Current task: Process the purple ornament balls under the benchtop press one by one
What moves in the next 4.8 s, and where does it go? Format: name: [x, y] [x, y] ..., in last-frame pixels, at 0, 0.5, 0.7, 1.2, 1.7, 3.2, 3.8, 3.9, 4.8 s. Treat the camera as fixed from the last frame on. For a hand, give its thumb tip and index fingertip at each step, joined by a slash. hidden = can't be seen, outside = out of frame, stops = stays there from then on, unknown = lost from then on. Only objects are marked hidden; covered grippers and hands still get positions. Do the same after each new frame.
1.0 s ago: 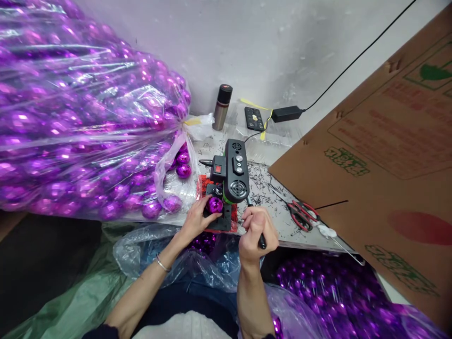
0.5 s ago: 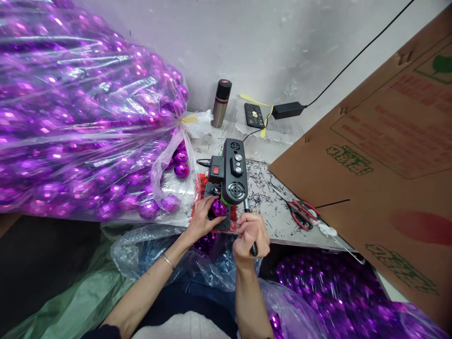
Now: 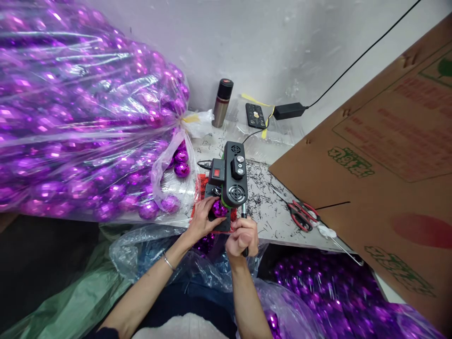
shiny purple ornament ball: [220, 209] [219, 210] [219, 211] [213, 234] hidden hidden hidden hidden hidden
shiny purple ornament ball: [182, 169] [182, 169] [182, 169] [182, 169] [184, 165] [220, 208] [220, 209] [220, 209] [214, 227]
black-handled press lever: [244, 241] [245, 240] [242, 239] [252, 238] [250, 239] [252, 240] [244, 240] [244, 240] [259, 238]
left hand: [224, 217]/[218, 199] [224, 216]/[219, 198] [225, 215]/[220, 197] [191, 192]/[193, 183] [189, 164]/[181, 160] [224, 215]/[217, 198] [224, 216]/[218, 198] [224, 216]/[218, 198] [218, 239]/[215, 214]
right hand: [247, 235]/[231, 237] [246, 235]/[231, 237] [247, 232]/[232, 238] [253, 225]/[238, 237] [250, 226]/[235, 237] [250, 226]/[237, 236] [245, 235]/[231, 237] [245, 235]/[231, 237] [258, 218]/[243, 233]

